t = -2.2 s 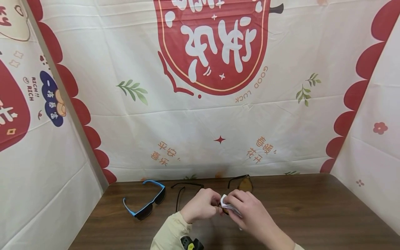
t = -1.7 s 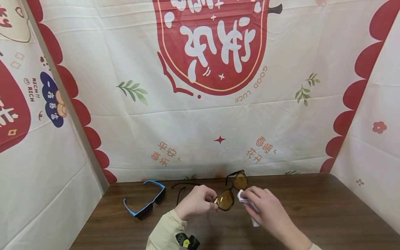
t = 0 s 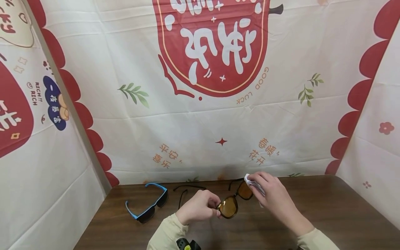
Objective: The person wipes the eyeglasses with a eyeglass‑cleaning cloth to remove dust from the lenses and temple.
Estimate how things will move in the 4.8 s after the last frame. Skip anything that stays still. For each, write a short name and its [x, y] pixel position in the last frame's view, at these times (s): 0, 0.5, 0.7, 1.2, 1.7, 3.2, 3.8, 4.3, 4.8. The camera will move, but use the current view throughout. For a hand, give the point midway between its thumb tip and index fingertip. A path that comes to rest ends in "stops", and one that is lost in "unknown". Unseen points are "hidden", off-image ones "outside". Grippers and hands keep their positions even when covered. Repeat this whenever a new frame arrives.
round sunglasses with amber lenses: [236, 196] [234, 192] [233, 191] [236, 196] [233, 192] [231, 179] [243, 183] [240, 184] [239, 187]
white cleaning cloth: [251, 183] [242, 191] [244, 192] [252, 183] [242, 191] [241, 201] [230, 191] [227, 192] [223, 193]
left hand: [226, 214] [226, 211] [225, 211] [225, 213] [226, 211] [223, 194] [229, 205] [229, 209] [230, 211]
right hand: [255, 183] [247, 193] [249, 194] [255, 183] [247, 192] [246, 202] [236, 195] [233, 196] [230, 198]

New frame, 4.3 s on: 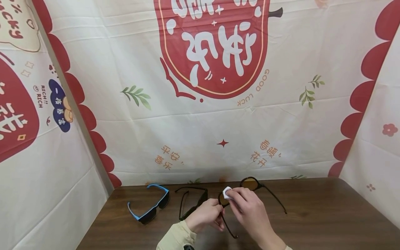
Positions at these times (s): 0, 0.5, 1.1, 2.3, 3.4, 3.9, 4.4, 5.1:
round sunglasses with amber lenses: [241, 186] [240, 188] [240, 193] [241, 196] [236, 189] [235, 192] [238, 193] [233, 201]
white cleaning cloth: [227, 193] [224, 194] [223, 204] [224, 208] [216, 200] [222, 203] [222, 199] [239, 193]
right hand: [234, 197] [231, 199] [228, 209] [229, 212] [226, 205] [230, 206] [231, 204] [245, 198]

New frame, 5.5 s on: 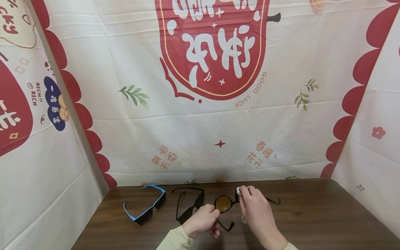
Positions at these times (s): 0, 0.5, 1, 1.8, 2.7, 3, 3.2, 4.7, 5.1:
round sunglasses with amber lenses: [233, 201] [232, 203] [232, 203] [232, 203] [232, 202] [231, 202] [231, 203] [219, 197] [212, 195]
white cleaning cloth: [239, 192] [240, 190] [241, 189] [241, 201] [240, 195] [246, 220] [249, 221] [237, 202] [254, 186]
left hand: [227, 217] [225, 218] [226, 217] [224, 218] [225, 218] [224, 218] [224, 218] [212, 212] [205, 209]
right hand: [246, 194] [251, 200] [251, 192] [249, 203] [247, 195] [246, 200] [250, 202] [241, 193] [258, 175]

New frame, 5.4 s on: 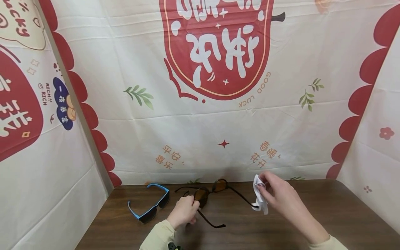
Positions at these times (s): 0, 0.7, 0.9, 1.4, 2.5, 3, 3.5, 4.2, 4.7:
round sunglasses with amber lenses: [211, 192] [213, 193] [216, 194] [222, 195] [215, 190] [209, 187] [207, 186] [212, 190] [218, 196]
white cleaning cloth: [259, 194] [254, 208] [252, 207] [250, 203] [251, 208] [251, 217] [252, 219] [249, 215] [243, 204]
left hand: [205, 206] [205, 207] [208, 208] [213, 209] [207, 203] [202, 200] [199, 193] [204, 204] [208, 209]
right hand: [264, 185] [257, 195] [254, 195] [254, 190] [253, 196] [252, 202] [253, 204] [251, 202] [248, 193]

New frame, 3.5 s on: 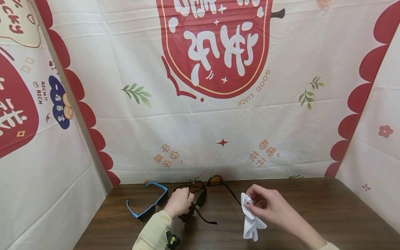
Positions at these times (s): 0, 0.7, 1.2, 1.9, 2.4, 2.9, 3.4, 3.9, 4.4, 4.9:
round sunglasses with amber lenses: [206, 185] [211, 189] [217, 194] [210, 192] [204, 188] [203, 188] [207, 189] [216, 190] [221, 187] [221, 186]
white cleaning cloth: [251, 218] [248, 213] [242, 202] [243, 209] [246, 212] [236, 216] [220, 222] [211, 217] [209, 211] [210, 209]
left hand: [198, 192] [202, 203] [207, 208] [202, 205] [194, 202] [195, 200] [200, 200] [207, 201] [212, 201] [213, 201]
right hand: [252, 203] [249, 201] [246, 192] [247, 198] [250, 200] [240, 206] [225, 211] [217, 206] [218, 201] [218, 199]

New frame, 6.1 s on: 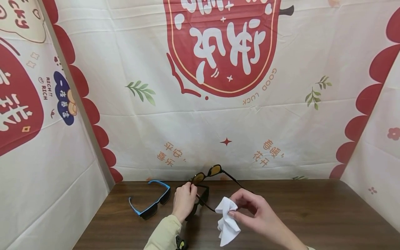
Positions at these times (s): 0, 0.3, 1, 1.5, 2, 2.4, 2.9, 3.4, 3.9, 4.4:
round sunglasses with amber lenses: [207, 176] [205, 175] [213, 179] [216, 182] [218, 185] [220, 186] [224, 189] [227, 189] [214, 182] [214, 171]
white cleaning cloth: [227, 221] [225, 222] [220, 217] [222, 223] [221, 226] [219, 225] [214, 218] [218, 223] [236, 228] [258, 213]
left hand: [200, 190] [199, 190] [207, 193] [210, 197] [209, 199] [211, 200] [217, 204] [221, 205] [212, 197] [210, 188]
right hand: [236, 210] [236, 211] [227, 207] [225, 212] [226, 214] [222, 212] [217, 208] [222, 215] [243, 220] [263, 207]

